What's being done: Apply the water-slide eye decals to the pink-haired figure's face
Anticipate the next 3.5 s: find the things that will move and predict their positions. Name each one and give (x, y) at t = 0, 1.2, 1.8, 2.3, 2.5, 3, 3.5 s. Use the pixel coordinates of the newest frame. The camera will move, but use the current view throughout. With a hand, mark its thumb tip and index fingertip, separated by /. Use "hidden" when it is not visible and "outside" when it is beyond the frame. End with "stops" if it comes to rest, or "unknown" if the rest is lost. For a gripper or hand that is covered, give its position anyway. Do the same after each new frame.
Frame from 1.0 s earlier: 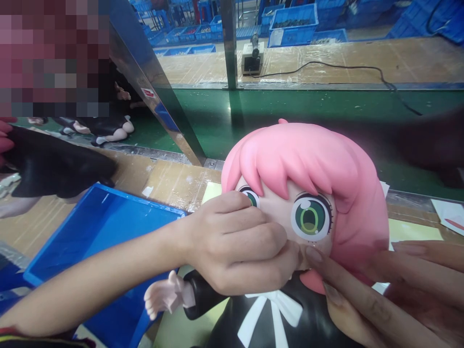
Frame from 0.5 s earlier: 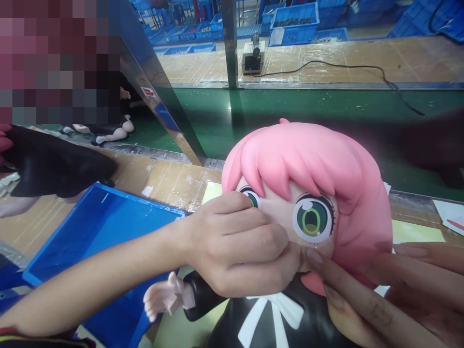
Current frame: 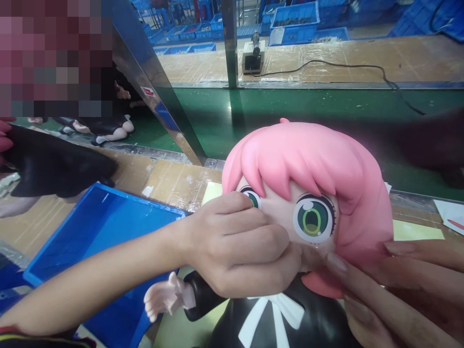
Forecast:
left hand: (293, 256)/(295, 252) (302, 261)/(307, 247) (293, 250)/(302, 252) (302, 262)/(302, 247) (296, 251)/(301, 251) (295, 252)/(299, 252) (294, 263)/(295, 250)

